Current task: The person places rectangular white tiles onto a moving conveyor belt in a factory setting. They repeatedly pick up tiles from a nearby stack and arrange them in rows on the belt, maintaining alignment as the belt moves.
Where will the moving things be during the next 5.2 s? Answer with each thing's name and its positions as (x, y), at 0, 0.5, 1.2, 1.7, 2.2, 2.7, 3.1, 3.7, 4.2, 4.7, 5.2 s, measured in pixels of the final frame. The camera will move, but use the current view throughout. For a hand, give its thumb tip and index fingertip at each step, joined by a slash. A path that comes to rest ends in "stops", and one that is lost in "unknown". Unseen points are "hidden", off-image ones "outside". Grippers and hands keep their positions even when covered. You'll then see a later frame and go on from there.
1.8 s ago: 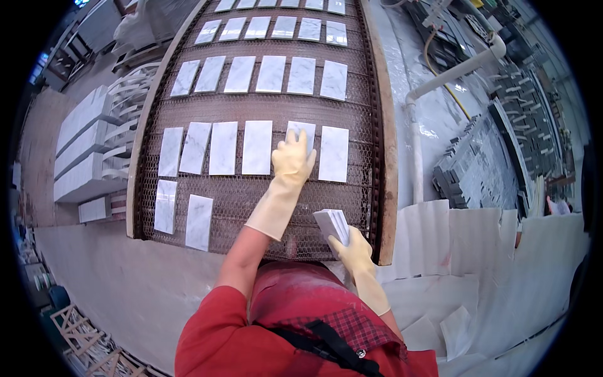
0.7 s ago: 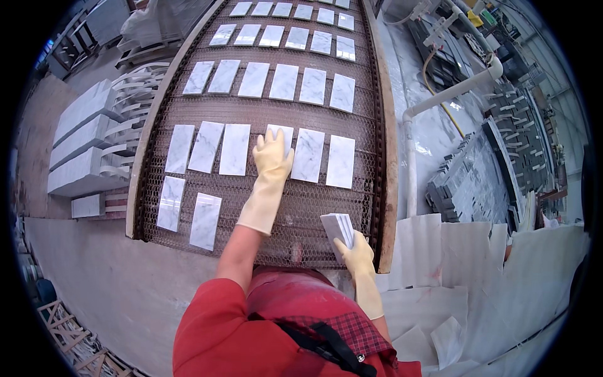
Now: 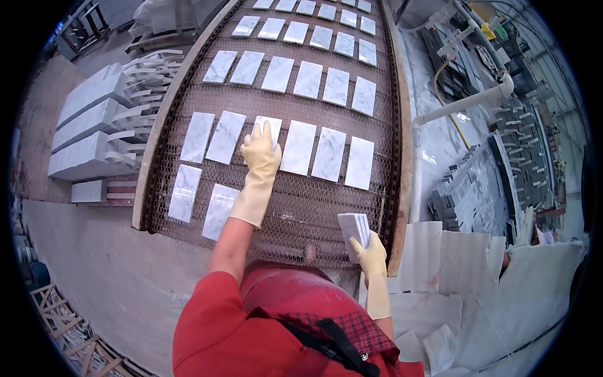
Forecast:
white marble tile: (185, 193) (185, 193) (185, 193) (185, 193) (185, 193) (185, 193) (185, 193) (185, 193) (185, 193) (188, 193) (192, 203)
white marble tile: (219, 211) (219, 211) (219, 211) (219, 211) (219, 211) (219, 211) (221, 213) (221, 218) (222, 221) (219, 225) (219, 225)
left hand: (275, 146)/(264, 123) (248, 138)/(238, 124) (247, 139)/(237, 123) (210, 147)/(201, 134) (231, 151)/(225, 133) (243, 152)/(235, 140) (245, 207)/(234, 182) (236, 226)/(224, 202) (238, 230)/(225, 206) (201, 201)/(184, 183) (202, 212)/(185, 187)

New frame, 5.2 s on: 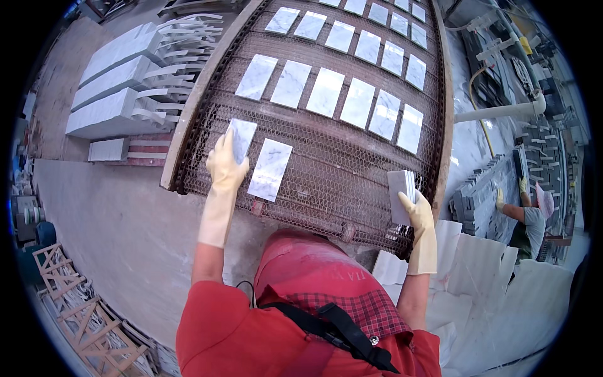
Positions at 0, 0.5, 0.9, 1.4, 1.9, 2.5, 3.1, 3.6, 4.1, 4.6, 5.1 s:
white marble tile: (236, 144) (242, 159) (225, 152) (216, 151) stops
small stack of white tiles: (401, 195) (404, 194) (404, 192) (404, 192) (349, 203) (297, 180) (279, 174) (300, 169) (324, 174) (339, 178) hidden
white marble tile: hidden hidden hidden hidden (184, 197) (185, 218) (196, 212) (200, 217) (201, 218) (208, 213) (210, 217)
left hand: (243, 159)/(229, 129) (251, 177)/(236, 145) (232, 163)/(216, 137) (226, 163)/(210, 137) (172, 203)/(178, 189) (173, 224)/(179, 210) (186, 219)/(190, 204) (191, 224)/(194, 209) (193, 225)/(195, 208) (199, 220)/(203, 203) (202, 224)/(205, 206)
right hand: (400, 195)/(404, 191) (402, 192)/(405, 189) (402, 191)/(407, 187) (401, 191)/(405, 186) (348, 200)/(349, 193) (291, 176)/(295, 171) (276, 170)/(280, 166) (298, 161)/(302, 161) (324, 166)/(325, 165) (347, 167)/(348, 169) (377, 181)/(375, 184)

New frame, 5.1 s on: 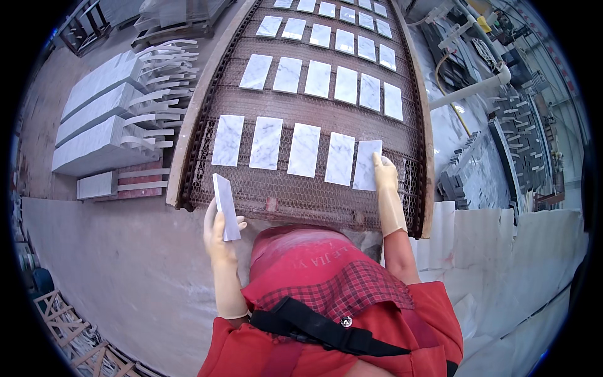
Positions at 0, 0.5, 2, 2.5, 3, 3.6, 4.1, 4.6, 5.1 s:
white marble tile: (225, 206) (247, 198) (348, 207) (382, 190) (385, 167) (387, 169) stops
left hand: (219, 211)/(217, 199) (250, 209)/(241, 193) (244, 148)/(237, 130) (273, 155)/(267, 135) (268, 162)/(260, 142) (265, 198)/(255, 180) (263, 212)/(252, 195) (241, 223)/(230, 207) (226, 234)/(214, 218)
right hand: (374, 153)/(373, 159) (351, 167)/(347, 163) (358, 203)/(353, 199) (392, 185)/(391, 179) (391, 161)/(391, 156) (397, 162)/(402, 155) (348, 175)/(361, 158) (349, 170)/(364, 155) (352, 167)/(367, 150)

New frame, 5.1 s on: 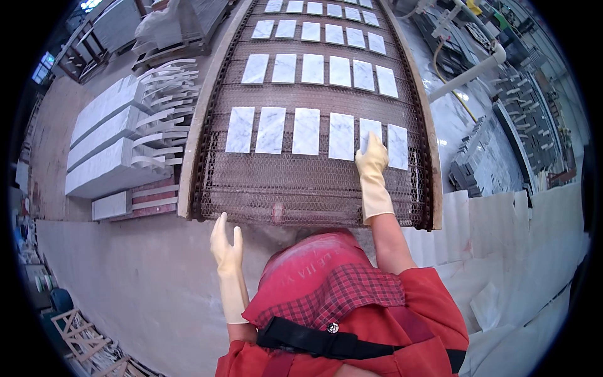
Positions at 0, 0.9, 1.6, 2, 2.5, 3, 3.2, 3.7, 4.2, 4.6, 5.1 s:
left hand: (235, 229)/(222, 214) (258, 241)/(246, 226) (289, 276)/(275, 266) (269, 287)/(256, 278) (230, 308)/(219, 300) (190, 302)/(183, 297) (161, 294)/(156, 291) (125, 259)/(124, 255) (126, 214)/(122, 208) (132, 197)/(130, 191) (137, 199)/(134, 192)
right hand: (359, 151)/(371, 133) (379, 157)/(395, 142) (387, 154)/(396, 138) (391, 163)/(392, 150) (253, 221)/(249, 208) (161, 260)/(155, 257) (141, 254)/(137, 252) (124, 227)/(124, 223) (127, 225)/(130, 222) (139, 223)/(143, 221) (138, 223)/(143, 221)

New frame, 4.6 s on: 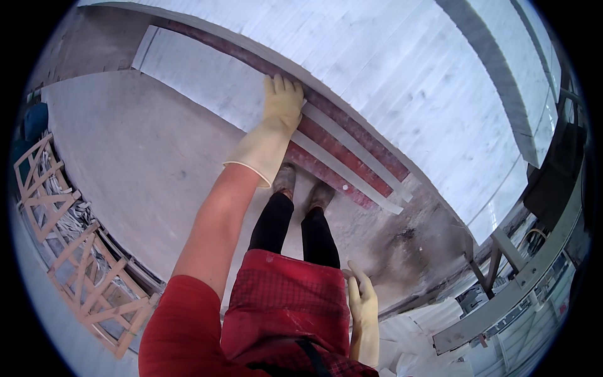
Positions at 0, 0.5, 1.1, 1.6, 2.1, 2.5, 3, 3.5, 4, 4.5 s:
thick stack of white tiles: hidden (274, 120) (288, 118) (329, 228) (328, 248) (323, 242) (333, 246) (347, 282) (378, 365) outside
stack of white tiles: hidden hidden hidden hidden hidden (251, 105) (261, 102) (281, 179) (268, 333) outside
left hand: (296, 107)/(296, 81) (306, 121)/(309, 97) (298, 146)/(279, 102) (326, 233)/(311, 195) (275, 76)/(274, 65) (285, 107)/(288, 87) (266, 124)/(260, 83) (284, 191)/(262, 149) (266, 349)/(256, 308) outside/(267, 365)
right hand: (352, 279)/(352, 264) (343, 267)/(344, 254) (329, 217)/(335, 198) (343, 221)/(330, 196) (345, 243)/(333, 213) (338, 239)/(326, 208) (354, 240)/(338, 211) (379, 280)/(355, 242) (418, 367)/(394, 319) outside/(426, 366)

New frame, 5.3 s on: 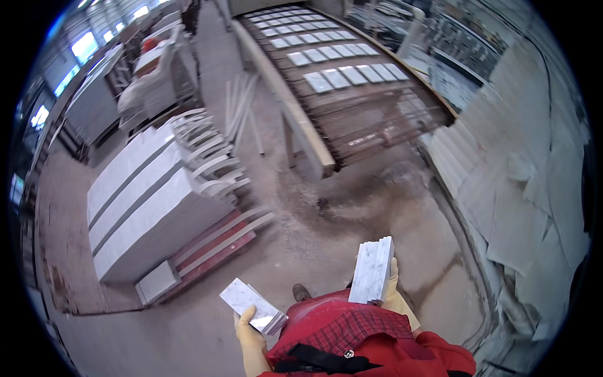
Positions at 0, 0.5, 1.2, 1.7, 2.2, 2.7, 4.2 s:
thick stack of white tiles: (372, 270) (443, 248) (460, 183) (453, 143) (443, 115) (424, 115) (423, 113)
stack of white tiles: (253, 306) (346, 230) (394, 150) (398, 134) (398, 137) (397, 136) (396, 131)
left hand: (254, 309)/(245, 297) (348, 231)/(337, 223) (397, 147)/(387, 146) (403, 132)/(390, 131) (404, 130)/(388, 129) (401, 130)/(384, 129) (398, 134)/(381, 126)
right hand: (399, 259)/(371, 248) (464, 241)/(445, 228) (478, 181)/(468, 171) (467, 137)/(452, 135) (446, 106)/(435, 109) (420, 121)/(414, 102) (418, 121)/(414, 100)

